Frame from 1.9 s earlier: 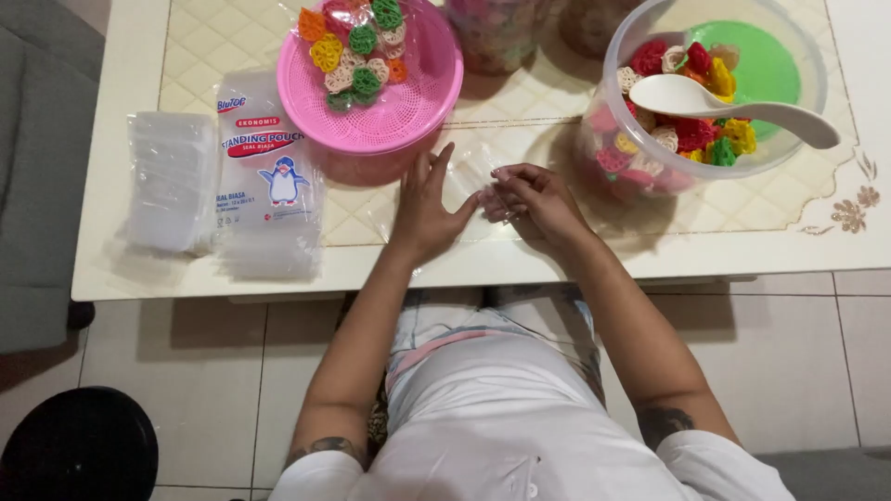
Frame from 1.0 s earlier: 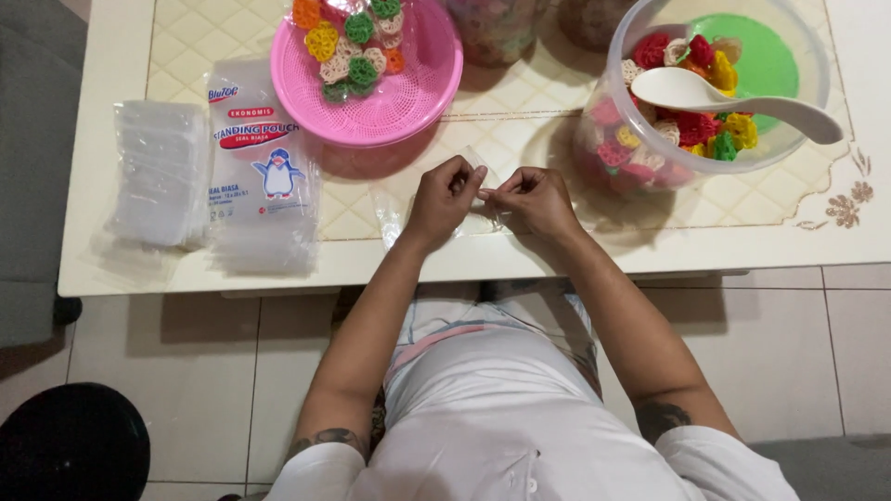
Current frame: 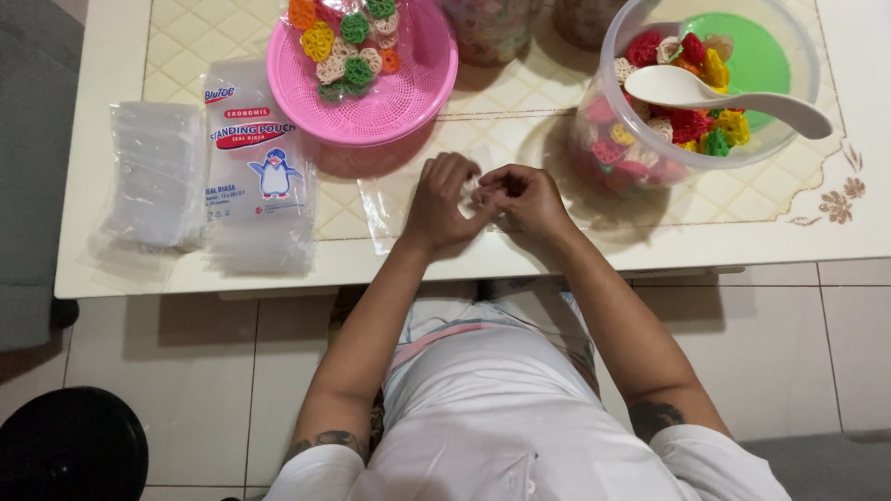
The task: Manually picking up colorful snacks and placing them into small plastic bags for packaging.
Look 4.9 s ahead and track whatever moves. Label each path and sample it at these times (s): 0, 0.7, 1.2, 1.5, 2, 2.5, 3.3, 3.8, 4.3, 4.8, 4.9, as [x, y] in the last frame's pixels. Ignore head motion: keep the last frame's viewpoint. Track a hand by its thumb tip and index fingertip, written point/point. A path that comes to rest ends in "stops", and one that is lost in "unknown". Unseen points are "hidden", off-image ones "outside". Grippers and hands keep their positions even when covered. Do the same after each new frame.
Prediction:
clear plastic pouch: [439, 202] [441, 199] [438, 199] [439, 199] [443, 198] [453, 194] [441, 200] [439, 206] [449, 195] [453, 193] [456, 192]
left hand: [496, 200]/[478, 180] [498, 242]/[467, 144] [497, 241]/[470, 149] [495, 239]/[470, 151] [501, 229]/[470, 149] [496, 243]/[469, 144] [460, 250]/[423, 155] [484, 252]/[466, 156] [490, 229]/[468, 150] [487, 215]/[460, 145] [488, 215]/[461, 146]
right hand: [490, 197]/[483, 181] [476, 202]/[473, 189] [476, 221]/[472, 204] [476, 219]/[473, 200] [486, 174]/[472, 177] [475, 187]/[467, 190] [522, 196]/[472, 181] [508, 185]/[461, 175] [480, 181]/[471, 171] [690, 77]/[693, 63] [719, 63]/[741, 44]

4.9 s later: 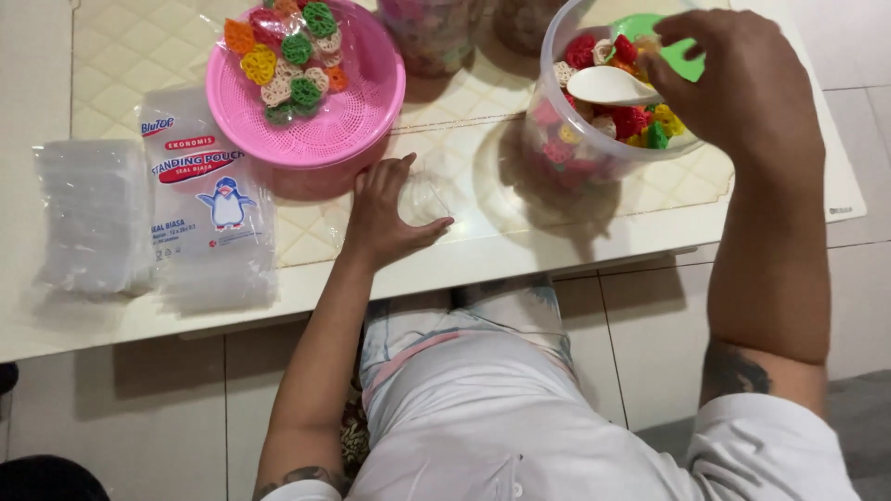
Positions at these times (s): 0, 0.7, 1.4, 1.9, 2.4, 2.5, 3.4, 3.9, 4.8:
white plastic spoon: [654, 95] [653, 88] [642, 68] [647, 77] [658, 96] [663, 79] [626, 98] [632, 102] [603, 114]
right hand: [645, 61]/[662, 42] [654, 91]/[668, 89] [656, 68]/[651, 68] [653, 80]/[664, 71] [662, 101]/[679, 92] [663, 86]/[682, 81] [623, 97]/[639, 92] [628, 105]/[638, 96] [612, 114]/[646, 142]

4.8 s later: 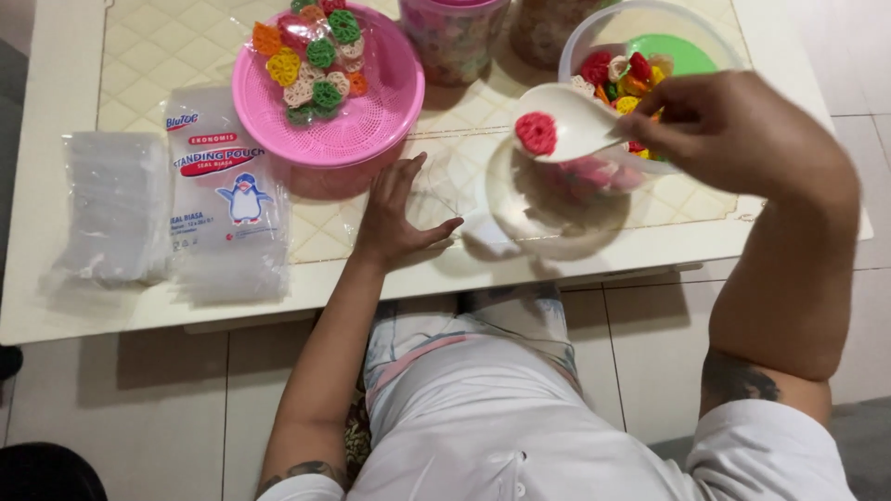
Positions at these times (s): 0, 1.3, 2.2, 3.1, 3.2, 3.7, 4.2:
white plastic spoon: [617, 127] [680, 106] [679, 95] [517, 150] [513, 156] [650, 63] [667, 104]
red lattice cracker: [536, 134] [408, 213] [406, 212] [401, 209] [401, 209] hidden hidden
red lattice cracker: hidden hidden [602, 90] [454, 182] [431, 200] [416, 218] [418, 217]
right hand: [628, 126]/[660, 154] [683, 110]/[706, 109] [678, 95]/[697, 114] [517, 148]/[534, 148] [512, 153]/[542, 160] [654, 67]/[674, 61] [667, 109]/[685, 104]

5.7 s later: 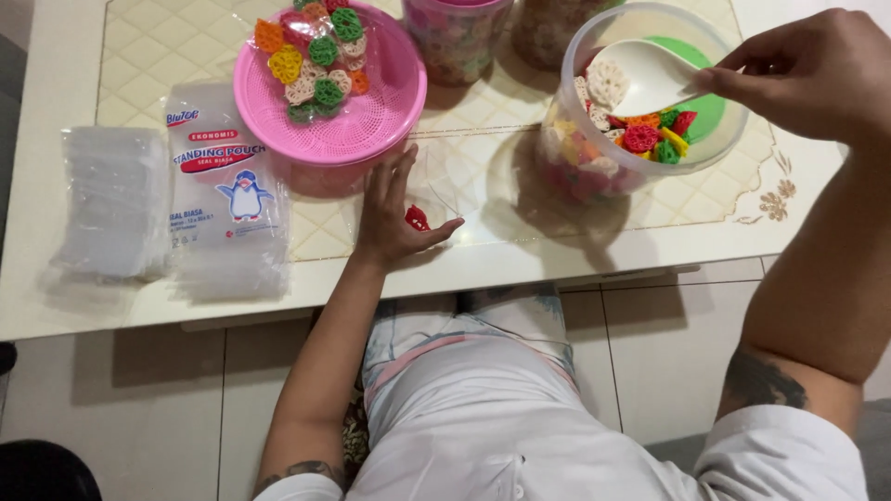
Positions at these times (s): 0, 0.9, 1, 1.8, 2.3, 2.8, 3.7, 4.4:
white plastic spoon: [696, 81] [521, 148] [523, 147] [658, 118] [647, 123] [686, 77] [502, 150] [665, 124]
beige lattice cracker: [607, 82] [421, 194] [416, 192] stops
yellow lattice cracker: hidden hidden hidden hidden [574, 152] [603, 84] [428, 204] [427, 207]
right hand: [691, 80]/[724, 89] [520, 143]/[545, 147] [523, 142]/[549, 148] [640, 128]/[663, 115] [641, 130]/[655, 122] [686, 77]/[706, 101] [501, 149]/[532, 154] [661, 128]/[689, 119]

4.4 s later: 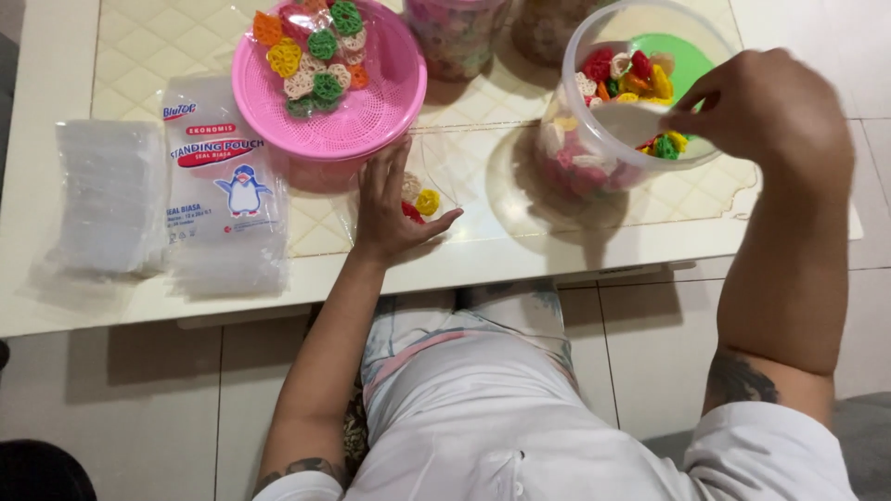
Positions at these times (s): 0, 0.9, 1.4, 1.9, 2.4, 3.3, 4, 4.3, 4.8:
clear plastic pouch: [420, 191] [422, 191] [419, 190] [419, 190] [419, 190] [413, 222] [452, 177] [442, 192] [431, 184]
white plastic spoon: [665, 118] [694, 75] [575, 126] [529, 140] [553, 106] [674, 131] stops
red lattice cracker: hidden hidden hidden hidden hidden [399, 250] [449, 214] [436, 240] [434, 239]
red lattice cracker: [412, 212] [412, 212] [410, 212] [407, 213] [409, 213] [423, 245] [469, 190] [461, 199] [448, 203]
beige lattice cracker: [411, 186] [411, 188] [409, 188] [407, 188] [407, 189] [408, 224] [440, 184] [434, 190] [421, 215]
yellow lattice cracker: [427, 202] [427, 202] [427, 201] [425, 201] [423, 201] [431, 218] [467, 165] [462, 177] [444, 176]
beige lattice cracker: hidden [610, 78] [502, 136] [471, 153] [430, 177] [421, 198] [443, 153] [441, 162] [416, 188]
left hand: [459, 211]/[409, 141] [458, 211]/[414, 144] [456, 212]/[411, 144] [454, 210]/[406, 141] [455, 211]/[408, 142] [412, 188]/[395, 177] [437, 208]/[435, 180] [436, 210]/[432, 183] [428, 198]/[428, 183]
right hand: [662, 123]/[689, 114] [684, 70]/[714, 102] [580, 122]/[643, 144] [534, 136]/[551, 148] [566, 120]/[566, 116] [537, 216]/[530, 203] [444, 194]/[453, 196] [437, 212]/[448, 203] [454, 202]/[450, 193]

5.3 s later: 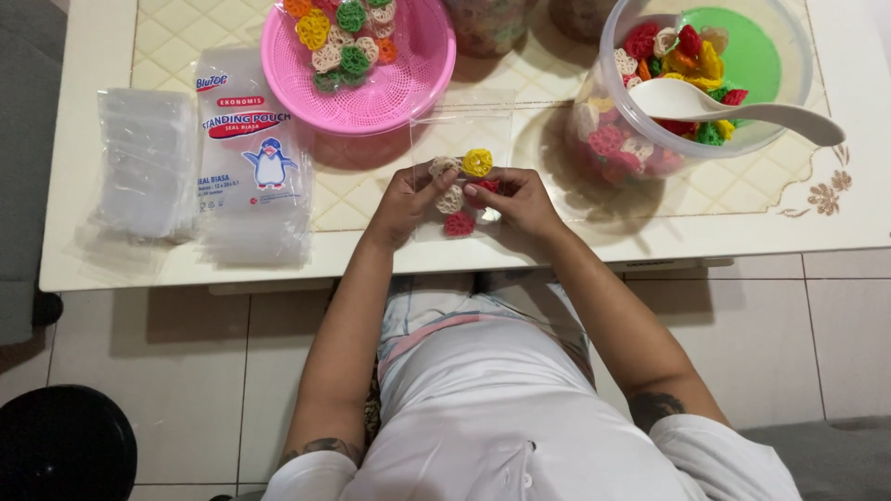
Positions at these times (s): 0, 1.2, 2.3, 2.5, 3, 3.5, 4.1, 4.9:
clear plastic pouch: [461, 167] [456, 175] [488, 153] [484, 161] [477, 171] [473, 174] [466, 180] [450, 170]
red lattice cracker: [459, 223] [453, 229] [472, 204] [471, 213] [466, 223] [465, 222] [461, 232] [457, 218]
red lattice cracker: [482, 186] [472, 197] [491, 193] [488, 203] [485, 217] [485, 216] [484, 222] [477, 204]
beige lattice cracker: [448, 199] [441, 204] [463, 171] [458, 183] [448, 200] [441, 205] [439, 214] [430, 204]
yellow lattice cracker: [477, 163] [470, 170] [513, 155] [509, 161] [498, 170] [490, 176] [481, 192] [463, 179]
beige lattice cracker: [444, 170] [443, 175] [477, 141] [470, 149] [458, 160] [452, 165] [449, 181] [432, 173]
left hand: [459, 170]/[462, 170] [442, 160]/[465, 147] [475, 198]/[470, 163] [487, 208]/[477, 164] [448, 167]/[452, 160] [437, 167]/[444, 161] [448, 154]/[464, 153] [413, 140]/[445, 140]
right hand: [461, 195]/[467, 188] [464, 211]/[456, 169] [474, 162]/[483, 161] [468, 178]/[477, 170] [456, 204]/[465, 180] [454, 205]/[463, 182] [471, 173]/[467, 171] [470, 176]/[474, 168]

